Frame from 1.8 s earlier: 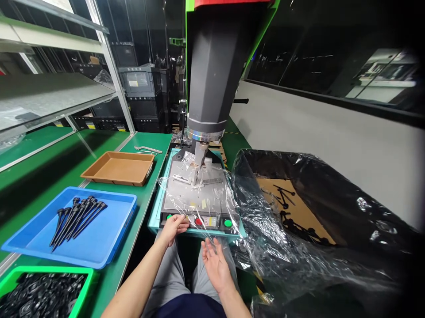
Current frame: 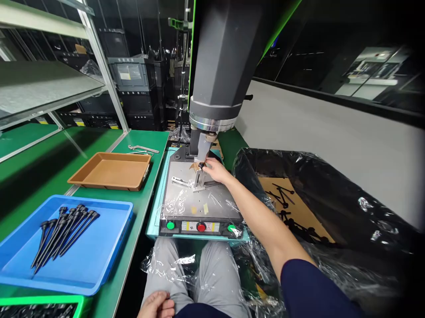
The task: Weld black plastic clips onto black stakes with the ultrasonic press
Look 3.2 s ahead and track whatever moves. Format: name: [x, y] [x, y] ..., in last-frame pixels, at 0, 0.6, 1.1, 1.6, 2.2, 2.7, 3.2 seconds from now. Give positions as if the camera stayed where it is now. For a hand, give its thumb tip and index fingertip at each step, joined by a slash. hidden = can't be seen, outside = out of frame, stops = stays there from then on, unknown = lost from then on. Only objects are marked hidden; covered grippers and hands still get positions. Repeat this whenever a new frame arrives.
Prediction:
black plastic stake with clip: [200, 171] [200, 172] [212, 172] [223, 182] [190, 239] [173, 246] [89, 228]
right hand: [204, 168]/[201, 163] [202, 165]/[199, 164] [218, 164]/[215, 159] [242, 169]/[236, 163] [186, 254]/[190, 240] [170, 260]/[170, 250] [178, 248]/[175, 234]

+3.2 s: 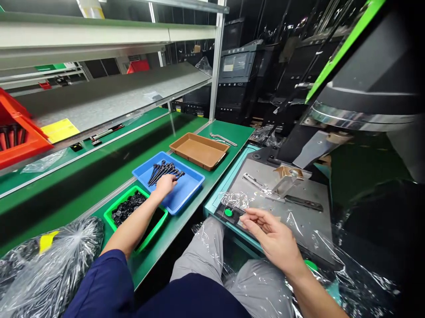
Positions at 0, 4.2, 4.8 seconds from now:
left hand: [177, 183]/[176, 182] [264, 259]/[264, 249] [266, 255]/[274, 248]
right hand: [246, 222]/[245, 212] [275, 272]/[277, 271] [271, 259]/[269, 262]

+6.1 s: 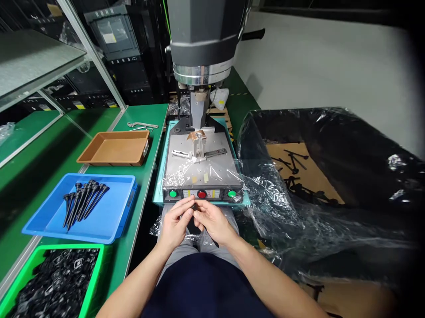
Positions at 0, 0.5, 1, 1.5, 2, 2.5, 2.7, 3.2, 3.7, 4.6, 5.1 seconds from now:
clear plastic film sheet: [203, 194] [203, 194] [203, 194] [203, 194] [203, 194] [200, 192] [198, 188] [197, 175] [196, 161] [204, 161] [203, 163]
black plastic stake: [203, 221] [207, 146] [198, 142] stops
left hand: [192, 211]/[196, 202] [189, 207]/[190, 200] [189, 211]/[192, 209] [187, 212]/[190, 210] [188, 213]/[191, 212] [180, 205]/[182, 203] [178, 187]/[179, 185] [167, 172]/[164, 179] [164, 139]/[162, 142] [176, 132]/[172, 129] [175, 133]/[172, 132]
right hand: [194, 212]/[189, 206] [208, 140]/[211, 133] [195, 135]/[196, 132] [197, 134]/[195, 133] [194, 136]/[195, 132] [211, 158]/[211, 152] [209, 161]/[208, 158] [209, 145]/[208, 142] [216, 122]/[219, 124] [231, 121]/[235, 128] [229, 128]/[232, 132]

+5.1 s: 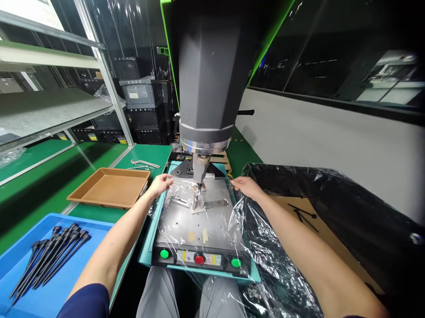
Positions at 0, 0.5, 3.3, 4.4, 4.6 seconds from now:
clear plastic film sheet: [203, 219] [201, 217] [201, 225] [196, 227] [192, 243]
left hand: [176, 180]/[173, 178] [177, 174]/[175, 175] [181, 263]/[181, 268] [157, 229]/[155, 231] [149, 245]/[150, 247]
right hand: [230, 181]/[232, 185] [233, 183]/[234, 186] [231, 287]/[231, 280] outside/[232, 311] outside

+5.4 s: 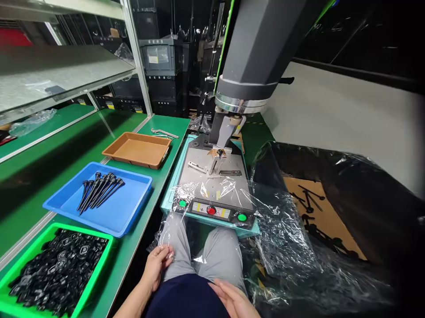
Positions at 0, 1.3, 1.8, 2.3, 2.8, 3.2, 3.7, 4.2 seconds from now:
clear plastic film sheet: [207, 225] [213, 209] [217, 205] [211, 215] stops
black plastic stake: [216, 162] [216, 162] [216, 162] [217, 160] [218, 160] [219, 180] [218, 188] [173, 195]
left hand: [170, 247]/[169, 246] [182, 207]/[185, 194] [174, 196]/[177, 179] [172, 187]/[173, 183] [177, 198]/[178, 196] [200, 196]/[204, 192] [208, 204]/[210, 197] [161, 209]/[166, 208]
right hand: [221, 277]/[217, 278] [205, 203]/[202, 199] [205, 203]/[201, 199] [222, 158]/[223, 153] [225, 154]/[224, 150] [226, 179]/[224, 171] [229, 180]/[224, 177] [198, 189]/[196, 192]

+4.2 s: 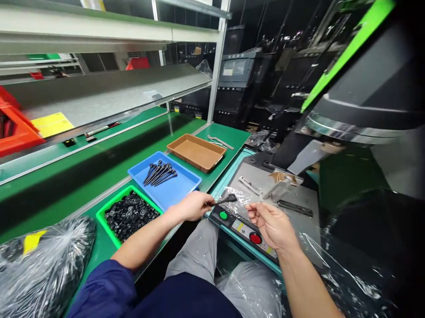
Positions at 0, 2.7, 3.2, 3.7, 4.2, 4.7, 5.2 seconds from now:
black plastic stake: hidden hidden hidden hidden [249, 264] [248, 256] [250, 246]
small black plastic clip: hidden hidden hidden [244, 254] [244, 256] [244, 248] [248, 238]
left hand: [211, 208]/[216, 209] [206, 247]/[207, 245] [242, 245]/[244, 237] [250, 265]/[251, 254] [246, 260]/[243, 252] [245, 247]/[245, 245] [250, 242]/[250, 235]

